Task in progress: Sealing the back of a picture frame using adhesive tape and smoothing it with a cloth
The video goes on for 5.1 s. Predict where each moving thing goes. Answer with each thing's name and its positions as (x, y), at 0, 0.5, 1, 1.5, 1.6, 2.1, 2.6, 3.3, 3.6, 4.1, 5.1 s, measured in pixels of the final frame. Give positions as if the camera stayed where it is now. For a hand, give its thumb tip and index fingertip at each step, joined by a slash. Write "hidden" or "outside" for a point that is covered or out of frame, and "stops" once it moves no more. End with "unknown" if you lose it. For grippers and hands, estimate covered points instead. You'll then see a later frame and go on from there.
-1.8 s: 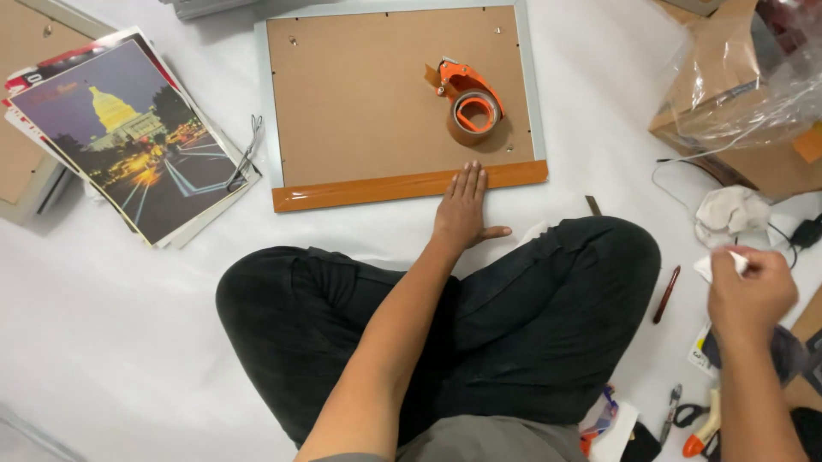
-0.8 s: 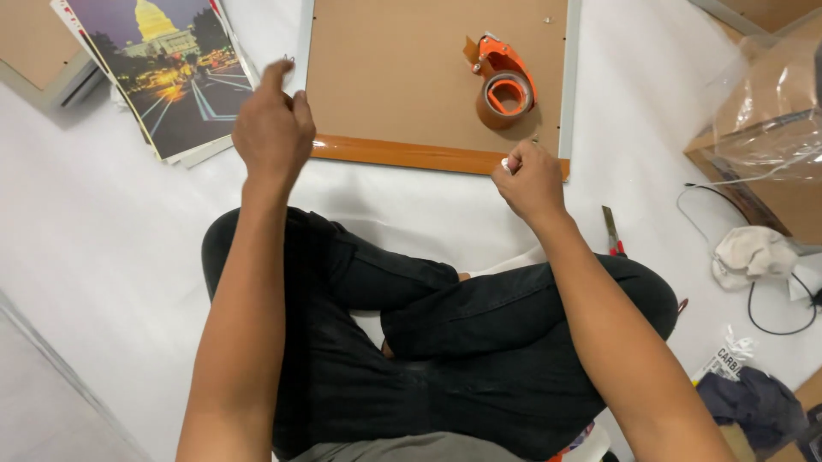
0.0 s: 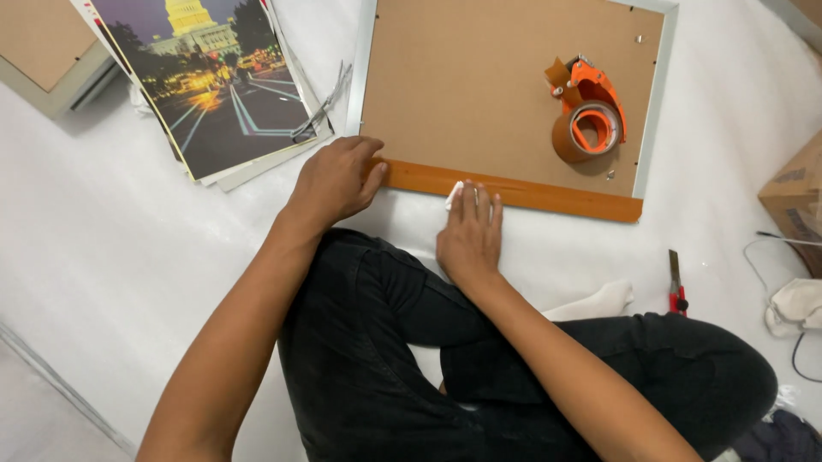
small folded white cloth: (455, 195) (442, 182) (633, 210) (668, 214) (638, 219) (675, 219) (648, 216) (630, 211) stops
red utility knife: (677, 289) (677, 289) (677, 289) (677, 289) (677, 289) (677, 289) (677, 289) (677, 289) (677, 289) (677, 289) (724, 291)
left hand: (379, 167)/(378, 146) (390, 221)/(387, 164) (497, 191)/(491, 134) (539, 210)/(545, 159) (545, 208)/(549, 157) (546, 216)/(546, 161) (551, 217)/(549, 161) (548, 217)/(547, 159) (547, 216)/(547, 158) (549, 211)/(553, 156) (535, 228)/(537, 183)
right hand: (452, 225)/(458, 191) (452, 233)/(439, 183) (579, 252)/(613, 204) (629, 261)/(647, 212) (597, 267)/(615, 218) (616, 250)/(655, 214) (595, 255)/(622, 215) (715, 238)/(693, 212) (708, 235)/(687, 220) (756, 226)/(743, 205) (684, 312)/(670, 295)

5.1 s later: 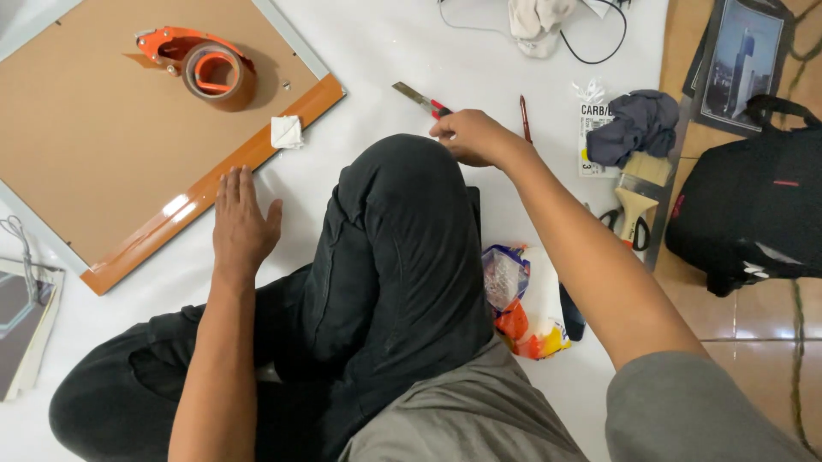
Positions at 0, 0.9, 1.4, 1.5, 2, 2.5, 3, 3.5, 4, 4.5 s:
small folded white cloth: (286, 132) (286, 132) (286, 132) (286, 132) (297, 129) (169, 218) (65, 309) (52, 300) (47, 306) (69, 298)
red utility knife: (435, 109) (468, 136) (445, 133) (440, 133) (408, 129) stops
left hand: (280, 205)/(244, 172) (301, 209)/(245, 174) (300, 209)/(244, 170) (297, 211)/(243, 173) outside outside outside outside outside outside
right hand: (441, 150)/(432, 141) (401, 108)/(377, 97) (410, 121)/(409, 93) (339, 131)/(321, 103) (280, 198)/(288, 149) (168, 272)/(166, 223) (75, 352)/(76, 329) (72, 324)/(60, 330) (68, 340)/(48, 334) (101, 328)/(63, 322)

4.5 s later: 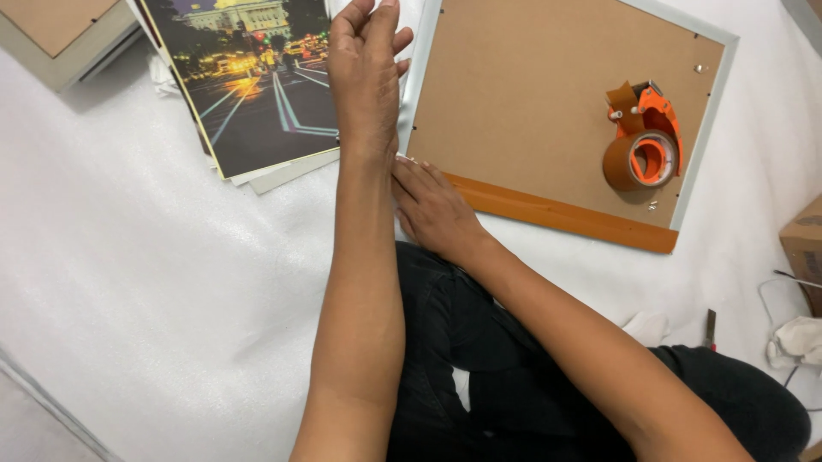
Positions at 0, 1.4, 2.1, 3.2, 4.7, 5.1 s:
small folded white cloth: (403, 159) (618, 232) (397, 187) (419, 191) (625, 225) (633, 216)
left hand: (386, 13)/outside (504, 81)/(467, 45) (397, 32)/(331, 10) (387, 19)/outside (753, 343)/(806, 219) outside
right hand: (400, 206)/(389, 172) (565, 267)/(613, 231) (420, 228)/(399, 192) (446, 244)/(419, 201) (623, 279)/(620, 229) (612, 269)/(630, 221)

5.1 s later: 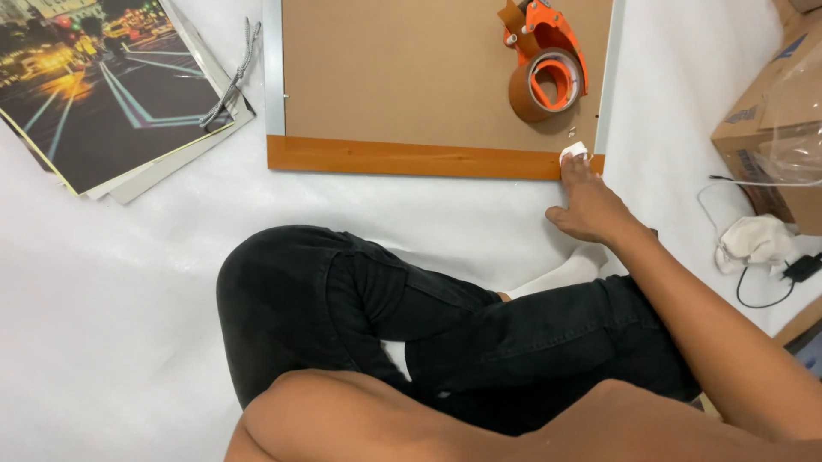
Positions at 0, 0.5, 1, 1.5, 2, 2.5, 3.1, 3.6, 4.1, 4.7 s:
small folded white cloth: (574, 154) (600, 162) (568, 160) (582, 163) (470, 171) (250, 166) (345, 168) (559, 173) (622, 181) (622, 181)
left hand: (692, 352)/(719, 263) (372, 14)/outside (384, 8)/outside (383, 5)/outside outside outside outside outside (246, 2)/(205, 3) (299, 45)/(244, 15)
right hand: (556, 214)/(570, 160) (556, 220)/(588, 169) (538, 222)/(556, 171) (528, 217)/(563, 174) (477, 241)/(464, 185) (292, 208)/(263, 179) (382, 225)/(355, 180) (546, 231)/(554, 185) (565, 170)/(597, 146) (567, 140)/(578, 132)

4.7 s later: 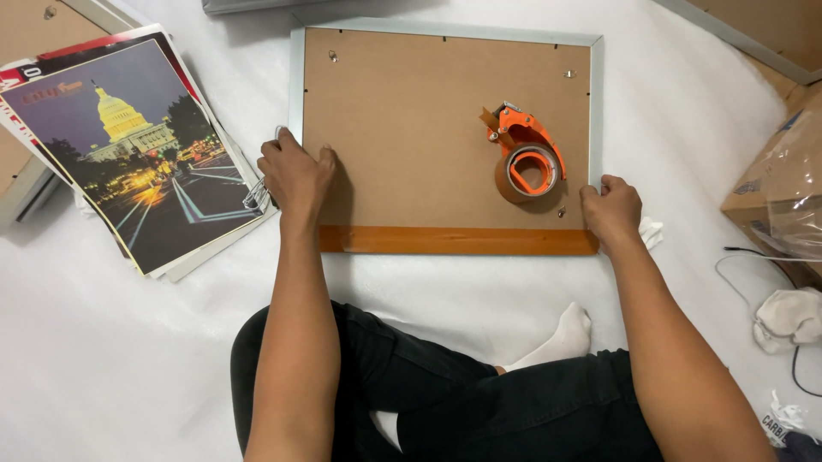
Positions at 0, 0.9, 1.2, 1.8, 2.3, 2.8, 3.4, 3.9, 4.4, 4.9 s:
silver picture frame with brown-taped backing: (444, 139) (444, 139) (444, 139) (444, 139) (432, 164) (438, 179) stops
orange tape dispenser with brown tape roll: (527, 157) (527, 157) (527, 157) (527, 157) (527, 157) (527, 157) (507, 192) (526, 190) (539, 196) (518, 202)
bundled grey cord: (258, 194) (274, 148) (255, 135) (217, 133) stops
stack of posters with Capitol print: (135, 157) (135, 157) (135, 157) (135, 157) (135, 157) (135, 157) (106, 135) (59, 160) (119, 215) (119, 215)
left hand: (325, 149)/(284, 134) (260, 165)/(247, 154) (247, 166)/(239, 160) (315, 134)/(279, 146) (290, 113)/(259, 168) (274, 140)/(243, 175) (130, 191)/(73, 216) (27, 233)/outside (469, 200)/(466, 213) (452, 199)/(441, 208)
right hand: (589, 194)/(603, 184) (581, 193)/(594, 186) (583, 191)/(597, 184) (586, 191)/(591, 191) (582, 204)/(592, 210) (552, 200)/(570, 188) (518, 212)/(531, 204) (542, 203)/(536, 194) (561, 198)/(564, 161) (540, 197)/(543, 162)

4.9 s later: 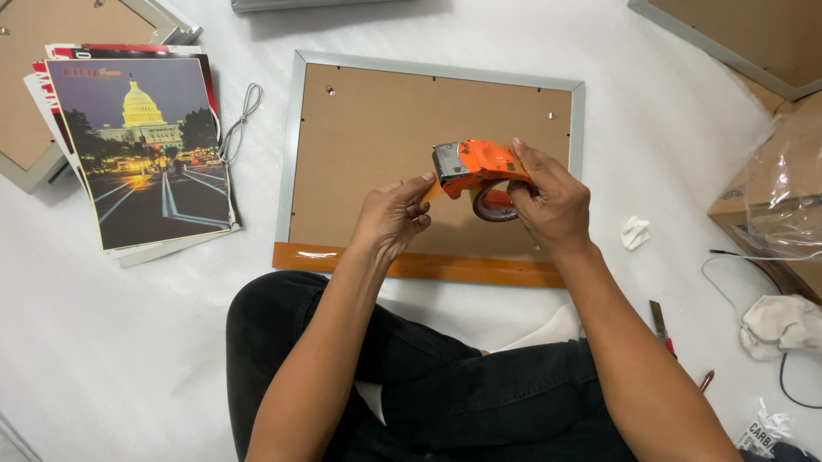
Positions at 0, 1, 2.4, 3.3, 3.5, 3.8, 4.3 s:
orange tape dispenser with brown tape roll: (488, 176) (473, 173) (756, 310) (644, 188) (649, 183) (646, 184) (641, 187)
left hand: (432, 175)/(426, 186) (424, 179)/(420, 189) (566, 136)/(549, 136) (568, 99)/(559, 93) (564, 103)/(556, 95) (562, 105)/(552, 99) (567, 105)/(555, 104)
right hand: (515, 176)/(511, 140) (507, 179)/(504, 147) (567, 295)/(625, 230) (555, 225)/(582, 188) (556, 227)/(588, 191) stops

